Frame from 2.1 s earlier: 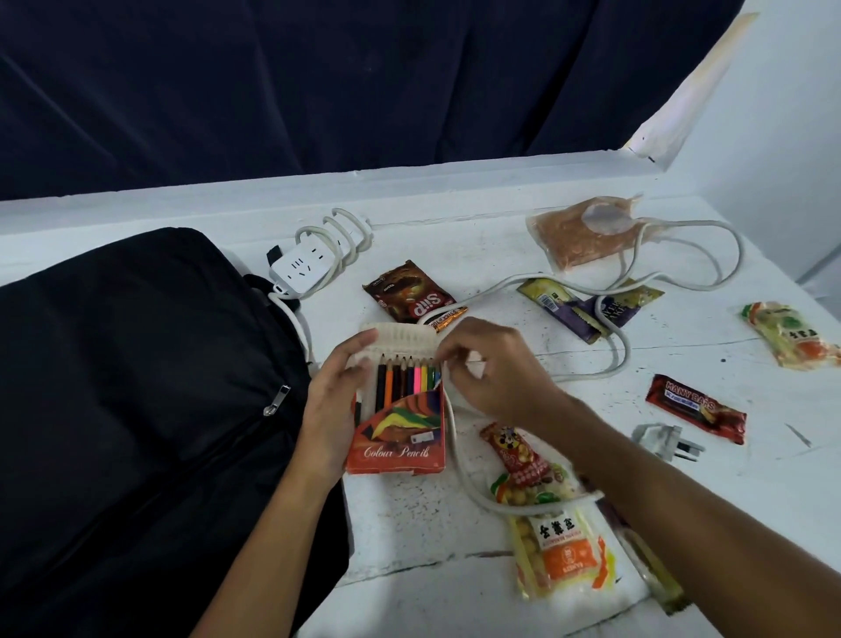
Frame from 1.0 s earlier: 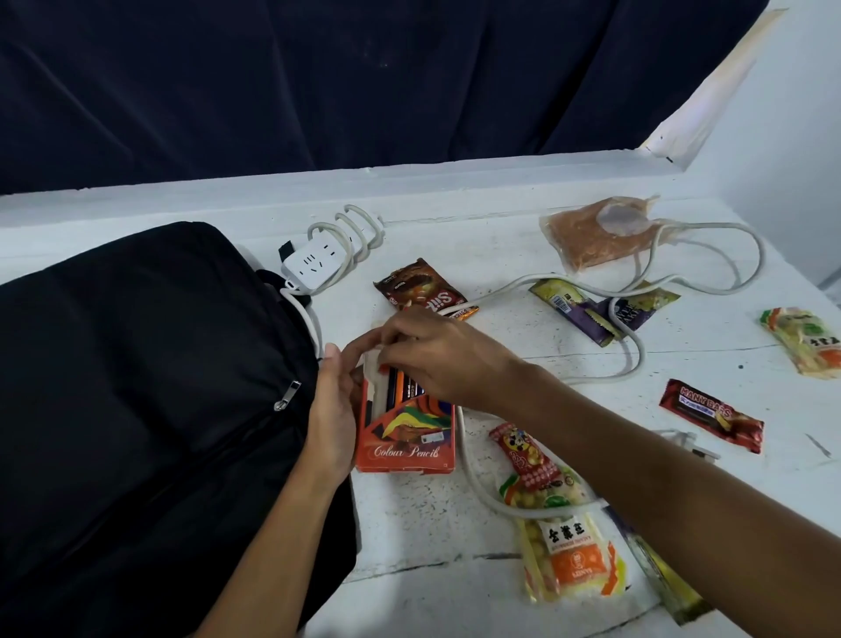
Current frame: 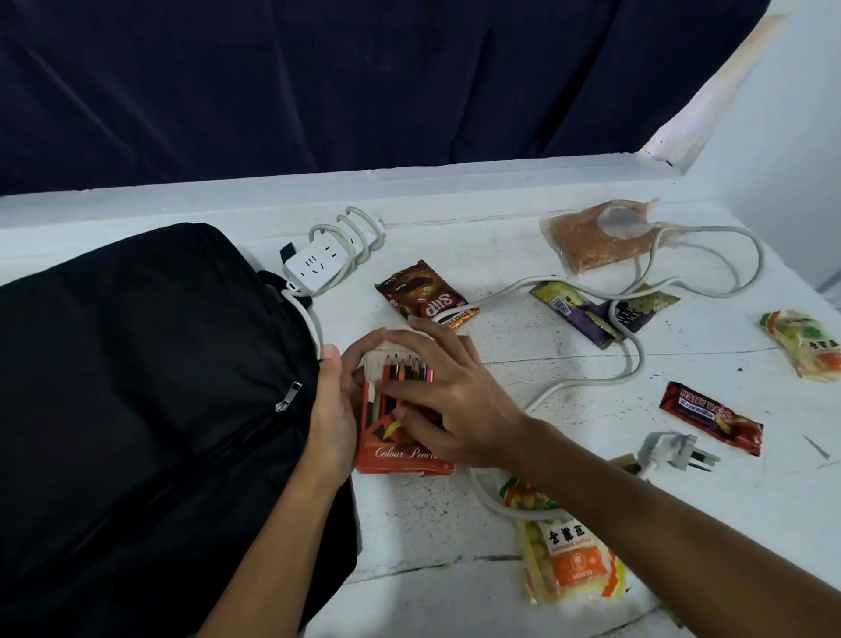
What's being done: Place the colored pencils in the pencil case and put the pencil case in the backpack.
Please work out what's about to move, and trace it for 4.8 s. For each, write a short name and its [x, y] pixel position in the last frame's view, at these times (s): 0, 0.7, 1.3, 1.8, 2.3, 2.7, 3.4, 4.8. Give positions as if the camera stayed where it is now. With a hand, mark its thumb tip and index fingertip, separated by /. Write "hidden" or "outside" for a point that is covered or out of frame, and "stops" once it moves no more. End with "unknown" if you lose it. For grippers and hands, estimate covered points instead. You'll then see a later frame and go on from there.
red colored pencil box: [403, 414] [405, 409] [411, 410] [412, 410] [413, 409] [414, 410] [414, 411] [426, 402]
left hand: [332, 341]/[389, 334] [401, 386]/[391, 343] [387, 375]/[392, 339] [401, 376]/[395, 342] [414, 379]/[396, 344] [425, 382]/[398, 345] [435, 382]/[396, 342] [391, 338]/[426, 339]
right hand: [399, 405]/[381, 386] [450, 324]/[432, 345] [443, 362]/[430, 357] [443, 343]/[431, 359] [445, 339]/[431, 357] [445, 339]/[432, 357] [444, 342]/[430, 360] [494, 338]/[465, 346]

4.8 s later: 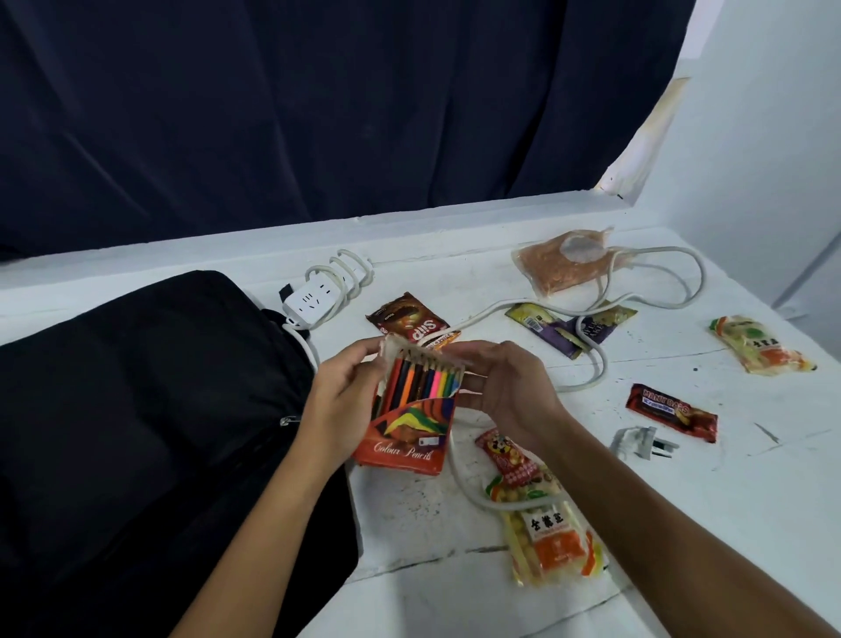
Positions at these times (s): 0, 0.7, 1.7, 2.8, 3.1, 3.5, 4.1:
red colored pencil box: [413, 408] [355, 541] [265, 418] [206, 489] [174, 481] [141, 374] [125, 347]
black backpack: [151, 463] [151, 463] [190, 464] [212, 477] [207, 476] [189, 444] [175, 430]
left hand: [379, 354]/[409, 352] [318, 435]/[316, 425] [133, 508]/[107, 467] [144, 392]/[100, 424] [26, 262]/[41, 342] outside outside
right hand: [469, 350]/[444, 357] [403, 523]/[371, 488] [296, 443]/[292, 419] [233, 496]/[227, 468] [206, 483]/[196, 467] [143, 411]/[151, 384] [129, 354]/[149, 378]

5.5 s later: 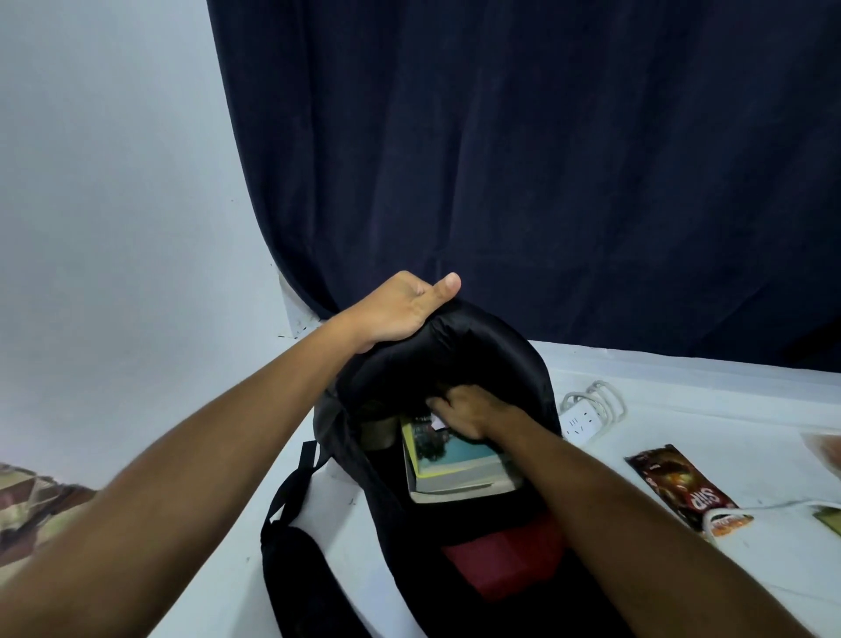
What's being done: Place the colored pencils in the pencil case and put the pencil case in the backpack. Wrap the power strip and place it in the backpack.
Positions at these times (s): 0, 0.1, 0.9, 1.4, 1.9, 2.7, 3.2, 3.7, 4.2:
black backpack: [447, 487] [447, 485] [463, 511] [459, 571] [450, 569] [408, 527] stops
white power strip with cord: [589, 414] [589, 414] [589, 414] [589, 414] [589, 414] [602, 408] [659, 387] [791, 411] outside
left hand: [460, 274]/[413, 311] [459, 271]/[414, 306] [459, 300]/[417, 345] [472, 440]/[408, 451] [453, 520]/[430, 487] [626, 442]/[593, 393] [688, 373]/[661, 386] [770, 400]/[710, 320] [798, 445]/[768, 419]
right hand: [430, 399]/[439, 399] [437, 396]/[446, 403] [445, 504]/[425, 476] [539, 503]/[524, 452] outside/[558, 610] [659, 445]/[653, 438] [674, 394]/[666, 386] outside/[824, 410] outside/[816, 395]

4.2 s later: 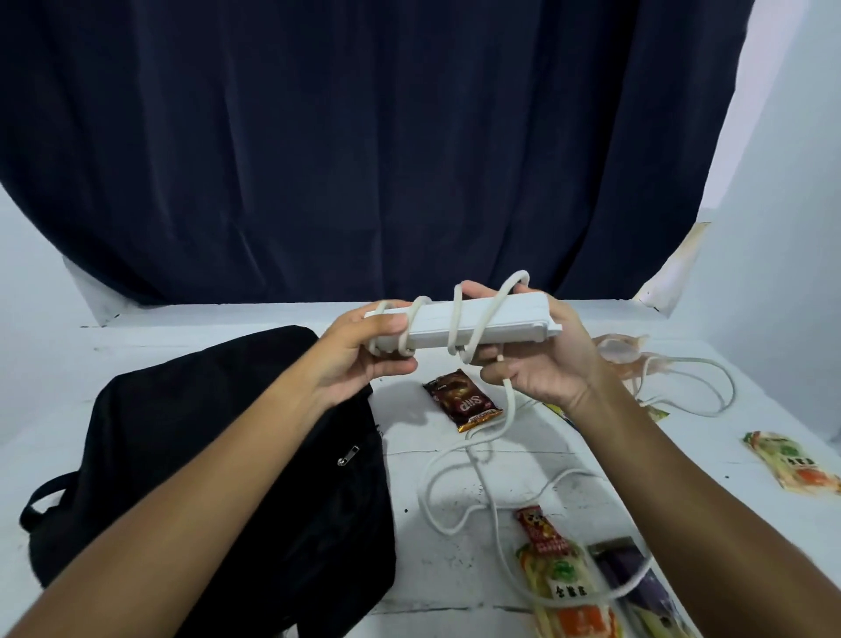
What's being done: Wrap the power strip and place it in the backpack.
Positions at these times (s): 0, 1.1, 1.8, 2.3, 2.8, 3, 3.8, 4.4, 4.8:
white power strip with cord: [460, 322] [468, 321] [474, 321] [467, 327] [461, 314] [455, 315] [446, 335] [432, 340] [397, 362]
left hand: [408, 322]/[422, 315] [455, 358]/[426, 287] [456, 350]/[439, 295] [458, 361]/[446, 292] [451, 359]/[436, 286] [445, 357]/[430, 296] [432, 358]/[422, 311] [418, 357]/[397, 322] [377, 367]/[368, 341]
right hand: [504, 294]/[454, 294] [479, 313]/[448, 336] [486, 303]/[460, 328] [477, 304]/[450, 341] [447, 313]/[437, 371] [438, 320]/[435, 383] [423, 353]/[440, 394] [420, 397]/[407, 383] [450, 398]/[413, 400]

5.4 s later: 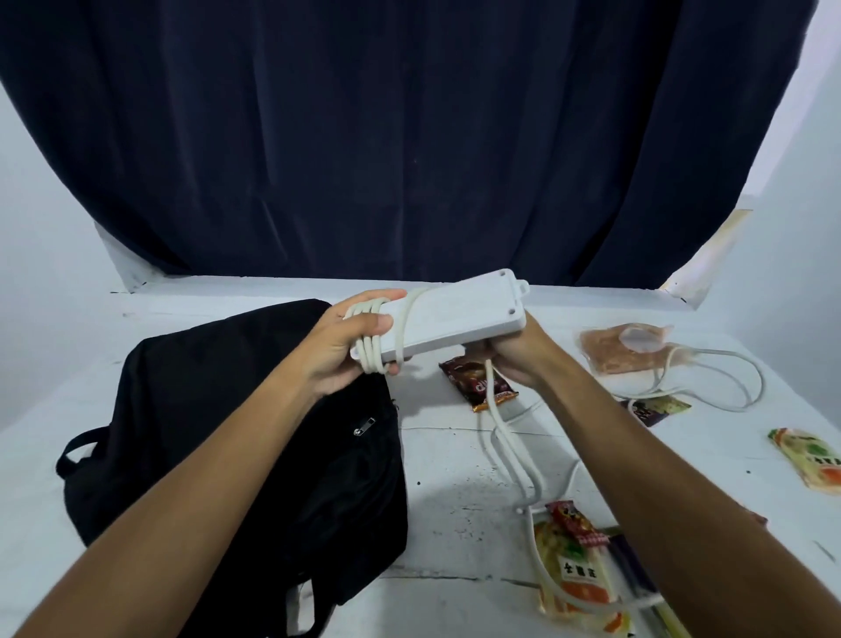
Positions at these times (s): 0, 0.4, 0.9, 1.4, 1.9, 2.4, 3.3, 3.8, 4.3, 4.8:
white power strip with cord: [438, 317] [439, 313] [469, 297] [470, 307] [476, 300] [418, 318] [458, 289] [457, 292] [420, 335] [456, 330]
left hand: [402, 334]/[410, 308] [405, 292]/[404, 304] [442, 333]/[423, 270] [459, 356]/[448, 261] [460, 340]/[448, 288] [381, 340]/[384, 310] [431, 319]/[430, 284] [434, 307]/[427, 286] [400, 366]/[409, 329] [417, 337]/[431, 315]
right hand: [464, 329]/[459, 319] [432, 325]/[437, 323] [478, 288]/[449, 299] [476, 290]/[452, 317] [457, 280]/[458, 351] [453, 348]/[444, 349] [436, 307]/[428, 333] [432, 306]/[440, 347] [463, 315]/[449, 322] [471, 356]/[458, 347]

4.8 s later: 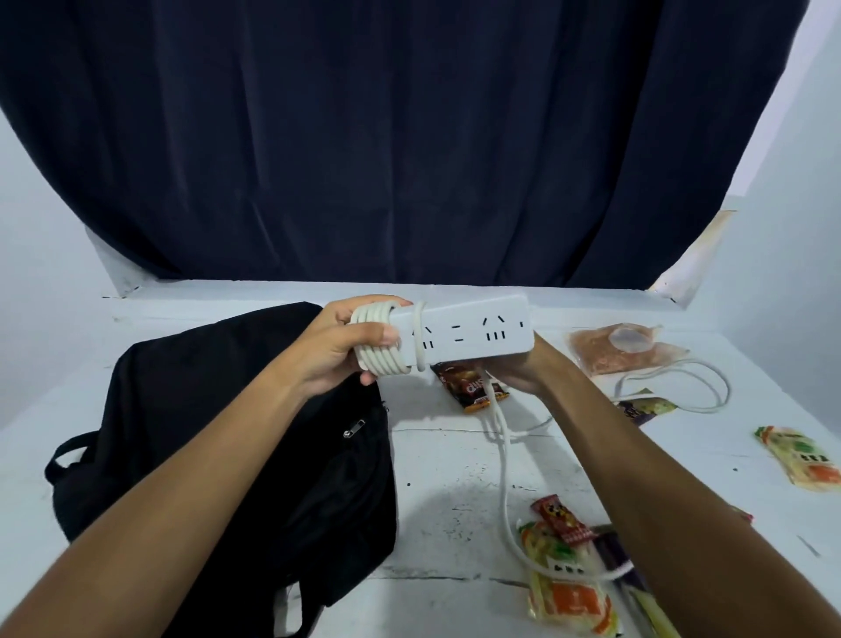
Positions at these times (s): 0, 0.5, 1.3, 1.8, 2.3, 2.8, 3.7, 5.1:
white power strip with cord: [442, 332] [450, 315] [445, 293] [412, 334] [446, 319] [448, 310] [394, 298] [637, 276]
left hand: [402, 339]/[416, 317] [421, 317]/[423, 297] [443, 339]/[421, 282] [411, 379]/[413, 318] [414, 352]/[423, 319] [435, 346]/[423, 282] [396, 334]/[373, 290] [639, 305]/[614, 253]
right hand: [458, 357]/[445, 348] [416, 325]/[412, 321] [438, 292]/[416, 334] [427, 329]/[416, 332] [463, 310]/[461, 305] [428, 318]/[427, 352] [468, 374]/[447, 368] [614, 285]/[591, 301]

